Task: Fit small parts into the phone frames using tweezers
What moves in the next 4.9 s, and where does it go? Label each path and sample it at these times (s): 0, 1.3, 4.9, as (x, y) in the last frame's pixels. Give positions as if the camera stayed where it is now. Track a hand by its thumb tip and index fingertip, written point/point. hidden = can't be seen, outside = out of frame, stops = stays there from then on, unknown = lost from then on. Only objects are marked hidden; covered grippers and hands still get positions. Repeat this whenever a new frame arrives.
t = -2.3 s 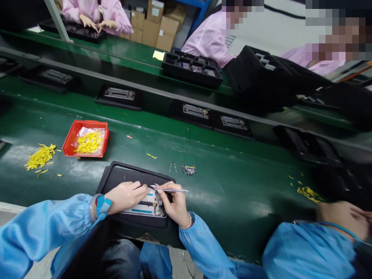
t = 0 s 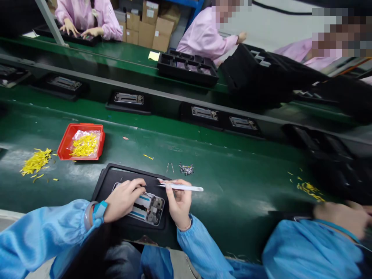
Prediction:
silver tweezers: (181, 187) (173, 214) (153, 153)
phone frame with blue strips: (139, 205) (134, 213) (177, 108)
left hand: (132, 192)/(144, 192) (132, 188)/(143, 192) (84, 196)/(88, 181)
right hand: (169, 185)/(174, 183) (164, 212)/(167, 212) (150, 158)/(151, 158)

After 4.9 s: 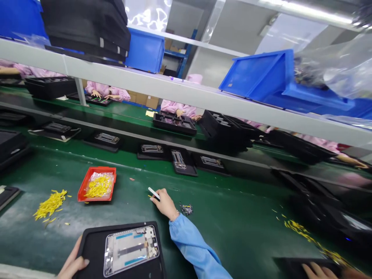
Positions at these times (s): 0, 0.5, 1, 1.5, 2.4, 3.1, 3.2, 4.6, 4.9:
silver tweezers: (155, 194) (142, 209) (128, 215) (121, 182) (108, 190) (105, 190) (106, 184) (157, 218) (159, 224)
phone frame with blue strips: (131, 248) (141, 238) (141, 238) (141, 238) (141, 238) (141, 238) (141, 238) (138, 234) (138, 234)
black foam tray: (121, 254) (132, 249) stops
left hand: (88, 245)/(89, 227) (126, 211)/(131, 214) (117, 216)/(120, 219) (96, 182)/(99, 183) (99, 190)/(107, 190) (95, 191)/(101, 193) (95, 189)/(99, 191) (144, 256)/(144, 251) (142, 254)/(144, 249)
right hand: (152, 199)/(153, 198) (134, 211)/(132, 213) (128, 214)/(119, 218) (120, 187)/(112, 188) (109, 190)/(104, 191) (105, 191)/(103, 192) (108, 186)/(104, 186) (156, 218)/(151, 218) (159, 227)/(153, 222)

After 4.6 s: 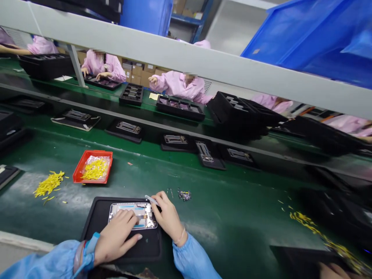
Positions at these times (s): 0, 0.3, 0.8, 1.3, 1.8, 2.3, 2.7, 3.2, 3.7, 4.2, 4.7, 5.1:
silver tweezers: (153, 201) (156, 207) (159, 209) (156, 201) (159, 205) (159, 207) (158, 209) (156, 212) (158, 206) (153, 207) (150, 209) (150, 211)
phone frame with blue strips: (133, 215) (133, 216) (128, 231) stops
left hand: (138, 234)/(139, 230) (136, 232)/(139, 228) (132, 254)/(131, 250) (133, 216)/(139, 218) (134, 214)/(136, 218) (134, 214)/(137, 219) (134, 216)/(137, 220) (133, 223)/(140, 220) (136, 225)/(139, 221) (131, 215)/(134, 219) (132, 215)/(131, 220) (127, 223)/(131, 222)
right hand: (153, 202)/(148, 201) (155, 209)/(150, 204) (156, 205)/(154, 211) (156, 200)/(151, 202) (152, 209)/(153, 207) (152, 210)/(153, 210) (151, 212)/(151, 214) (148, 215)/(147, 215) (149, 211)/(155, 202) (146, 214)/(152, 207) (141, 215)/(140, 214) (141, 215)/(140, 216)

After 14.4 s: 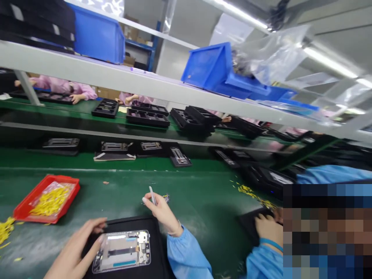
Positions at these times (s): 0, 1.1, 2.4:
silver tweezers: (152, 195) (146, 201) (118, 207)
black foam tray: (121, 252) (125, 239) (125, 239)
left hand: (109, 236)/(107, 223) (119, 209)/(123, 209) unknown
right hand: (142, 199)/(142, 201) (142, 205)/(142, 205) (112, 207)/(115, 203)

